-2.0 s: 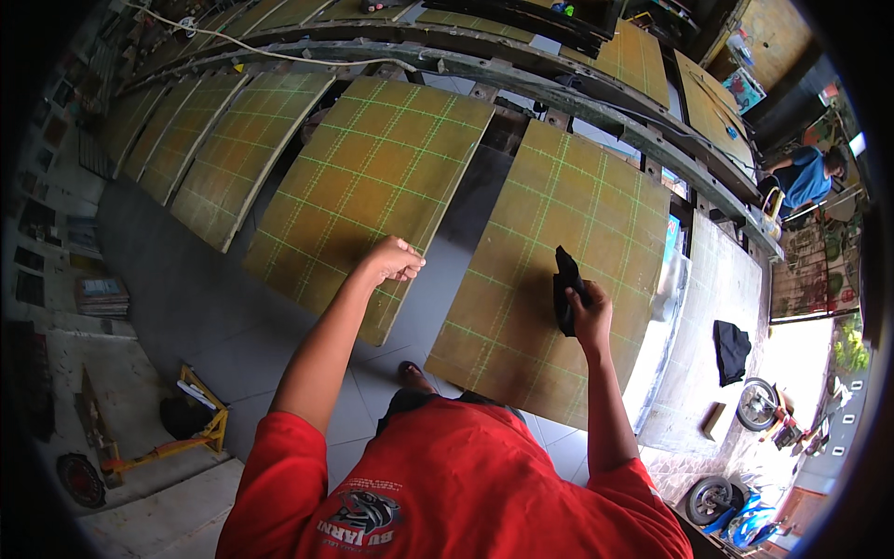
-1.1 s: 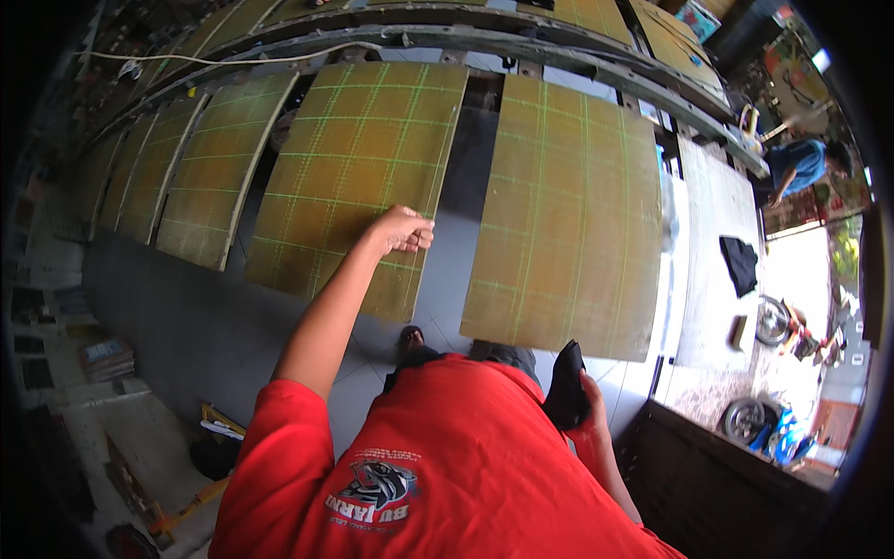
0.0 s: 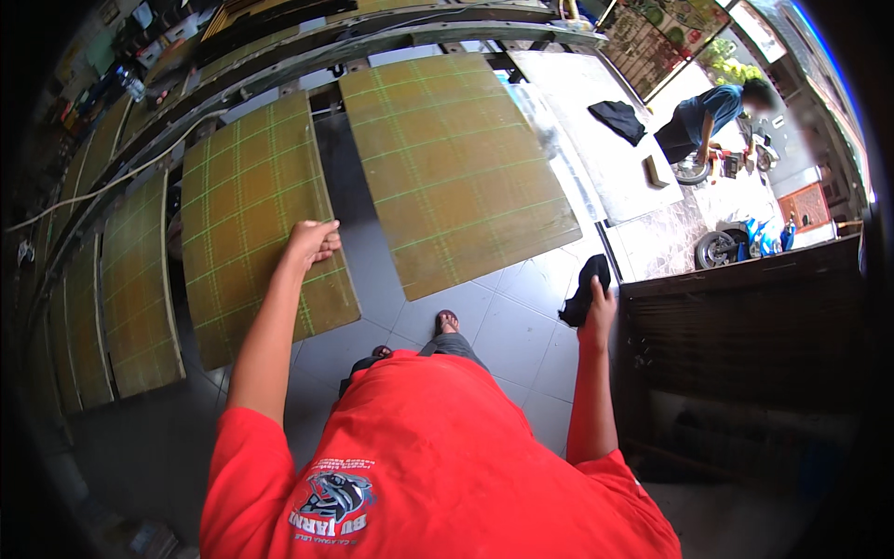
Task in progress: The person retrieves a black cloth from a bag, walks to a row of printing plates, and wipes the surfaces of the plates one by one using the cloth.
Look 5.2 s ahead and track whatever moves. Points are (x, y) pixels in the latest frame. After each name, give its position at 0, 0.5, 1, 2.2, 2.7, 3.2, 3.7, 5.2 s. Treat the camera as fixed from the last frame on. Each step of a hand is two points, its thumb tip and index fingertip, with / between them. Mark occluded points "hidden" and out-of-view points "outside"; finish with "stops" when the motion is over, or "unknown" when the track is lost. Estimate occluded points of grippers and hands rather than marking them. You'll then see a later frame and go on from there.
black wiping cloth: (585, 291) (582, 246) (578, 240) (586, 244) (587, 243) (591, 242) (591, 240) (571, 203)
left hand: (336, 221)/(334, 230) (325, 226)/(322, 236) (321, 228)/(317, 237) (328, 228)/(319, 240) (325, 229)/(314, 241) (315, 221)/(298, 224) (328, 257)/(319, 231) (334, 261)/(325, 232)
right hand: (595, 277)/(592, 274) (599, 228)/(583, 227) (589, 222)/(578, 225) (595, 224)/(585, 221) (598, 223)/(587, 220) (599, 222)/(589, 223) (594, 221)/(582, 224) (560, 209)/(570, 188)

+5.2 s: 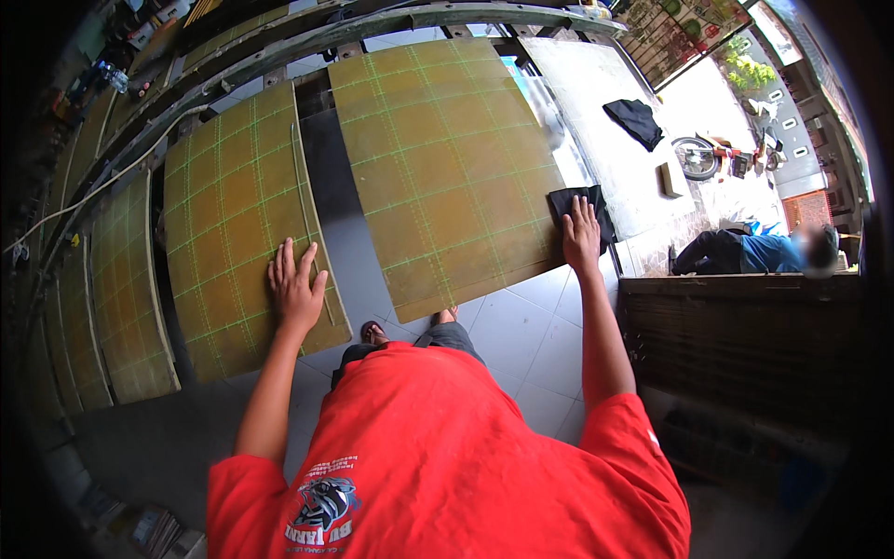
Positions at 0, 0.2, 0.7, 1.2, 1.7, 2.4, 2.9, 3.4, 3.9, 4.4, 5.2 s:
black wiping cloth: (577, 211) (574, 208) (449, 237) (570, 173) (386, 263) (367, 281) (391, 292) (421, 262) (542, 231) (515, 223) (453, 250)
right hand: (564, 217)/(577, 195) (559, 220)/(577, 195) (425, 270)/(417, 234) (536, 176)/(544, 155) (365, 307)/(354, 270) (334, 323)/(336, 285) (357, 321)/(360, 286) (384, 281)/(394, 250) (534, 235)/(541, 214) (486, 242)/(499, 219) (507, 225)/(523, 206)

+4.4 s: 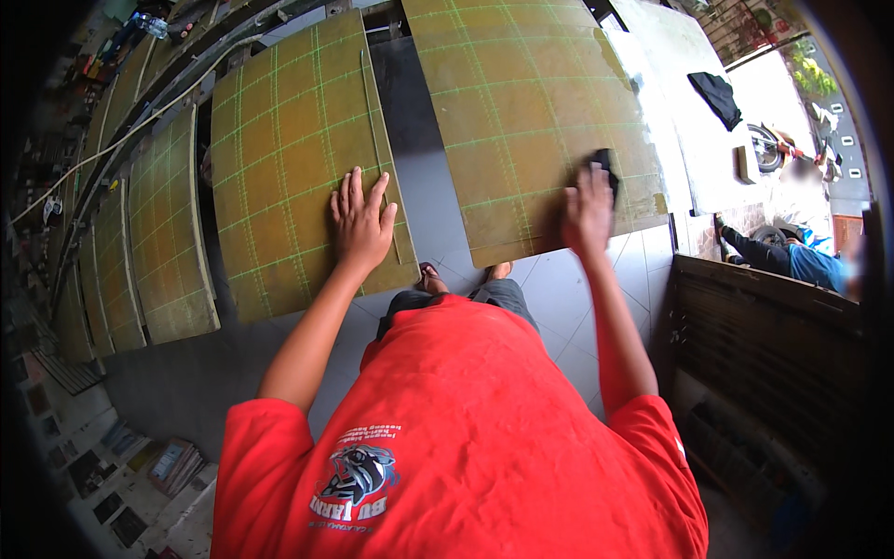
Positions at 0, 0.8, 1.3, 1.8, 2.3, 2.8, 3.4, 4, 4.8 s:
black wiping cloth: (601, 177) (537, 196) (524, 185) (402, 225) (481, 170) (654, 176) (643, 157) (571, 137) (432, 166)
left hand: (391, 205)/(384, 174) (390, 199)/(377, 171) (394, 202)/(378, 171) (376, 195)/(376, 171) (398, 206)/(392, 173) (390, 209)/(389, 175) (375, 217)/(373, 183) unknown
right hand: (570, 192)/(585, 171) (596, 178)/(614, 161) (521, 189)/(539, 178) (416, 224)/(425, 217) (484, 189)/(486, 176) (655, 170)/(662, 170) (638, 168)/(642, 167) (574, 157)/(575, 153) (457, 180)/(455, 175)

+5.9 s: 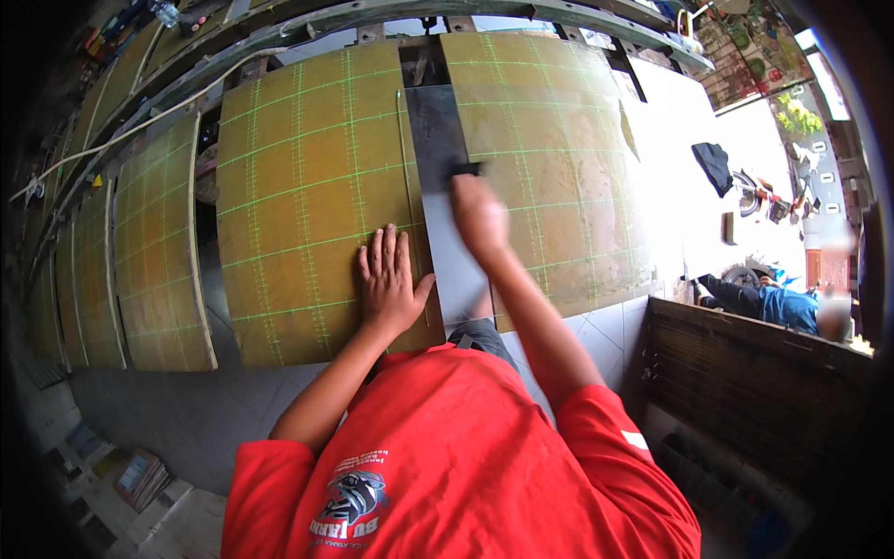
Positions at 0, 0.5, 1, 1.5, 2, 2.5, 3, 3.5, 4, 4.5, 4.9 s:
black wiping cloth: (464, 175) (618, 170) (604, 139) (420, 144) (413, 98) (620, 111) (525, 141) (506, 216) (640, 235) (695, 263) (711, 231)
left hand: (432, 274)/(400, 233) (425, 277)/(396, 235) (414, 283)/(385, 240) (421, 280)/(390, 240) (425, 278)/(394, 239) (424, 280)/(394, 240) (410, 279)/(386, 239) (411, 271)/(389, 232) (409, 265)/(389, 226) (395, 269)/(377, 231) (391, 269)/(374, 232)
right hand: (466, 194)/(470, 186) (612, 171)/(618, 164) (607, 142)/(609, 141) (430, 151)/(430, 144) (426, 99)/(427, 95) (614, 99)/(620, 98) (547, 154)/(546, 149) (527, 230)/(528, 215) (638, 243)/(642, 242) (698, 269)/(704, 270) (710, 244)/(719, 236)

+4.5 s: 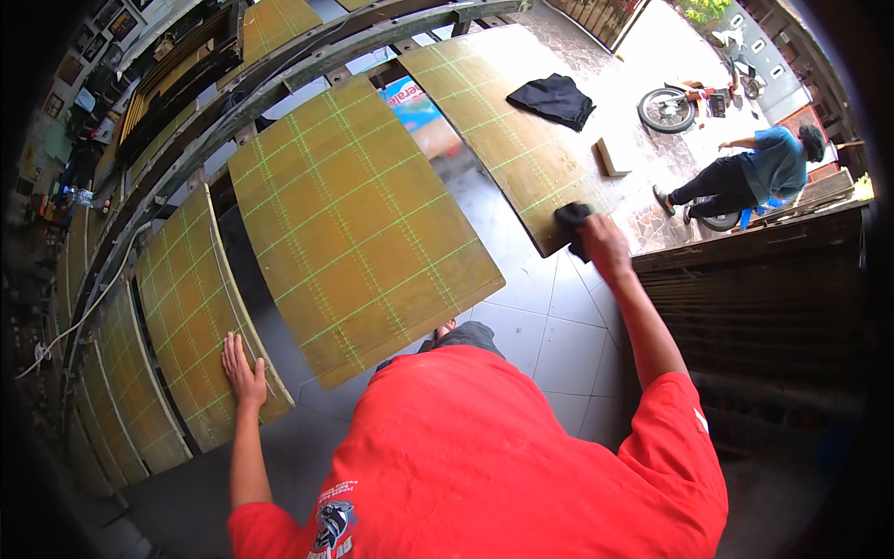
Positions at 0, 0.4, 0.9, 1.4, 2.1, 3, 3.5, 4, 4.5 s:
black wiping cloth: (573, 226) (572, 180) (582, 184) stops
translucent plastic sheet: (356, 245) (356, 245) (356, 245) (367, 247) (338, 189) (288, 87) (293, 82) (290, 155) (317, 206)
left hand: (259, 357)/(236, 334) (256, 359)/(233, 336) (250, 364)/(225, 351) (343, 377)/(325, 346) (212, 312)/(217, 284) (130, 151)/(138, 149) (127, 141)/(133, 145) (99, 160)/(103, 171) (155, 184)/(154, 194)
right hand: (581, 230)/(588, 228) (578, 196)/(587, 179) (525, 250)/(519, 254) (532, 244)/(529, 251) (564, 146)/(544, 134) (451, 37)/(455, 17) (439, 28)/(445, 32) (478, 32)/(483, 40) (477, 83)/(485, 93)

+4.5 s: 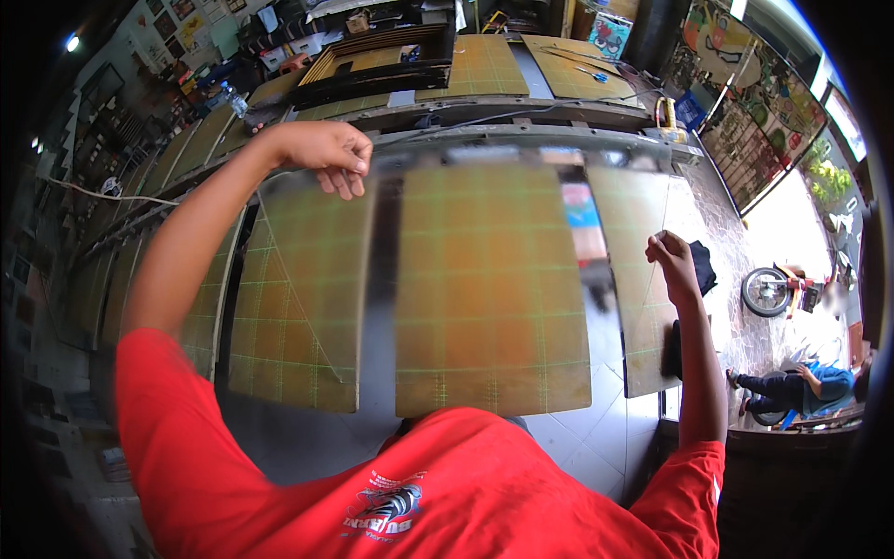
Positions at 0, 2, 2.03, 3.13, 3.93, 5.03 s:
black wiping cloth: (673, 349) (673, 349) (673, 349) (673, 349) (673, 349) (632, 328)
translucent plastic sheet: (475, 266) (491, 308) (491, 308) (489, 298) (478, 304) (469, 298)
left hand: (365, 168)/(357, 174) (422, 202)/(407, 203) (421, 203)/(407, 204) (428, 186)/(408, 201) (297, 324)/(294, 317) (325, 388)/(314, 368)
right hand: (650, 239)/(650, 248) (599, 261)/(607, 259) (598, 262)/(606, 259) (607, 249)/(608, 247) (602, 264)/(604, 263) (634, 332)/(646, 316)

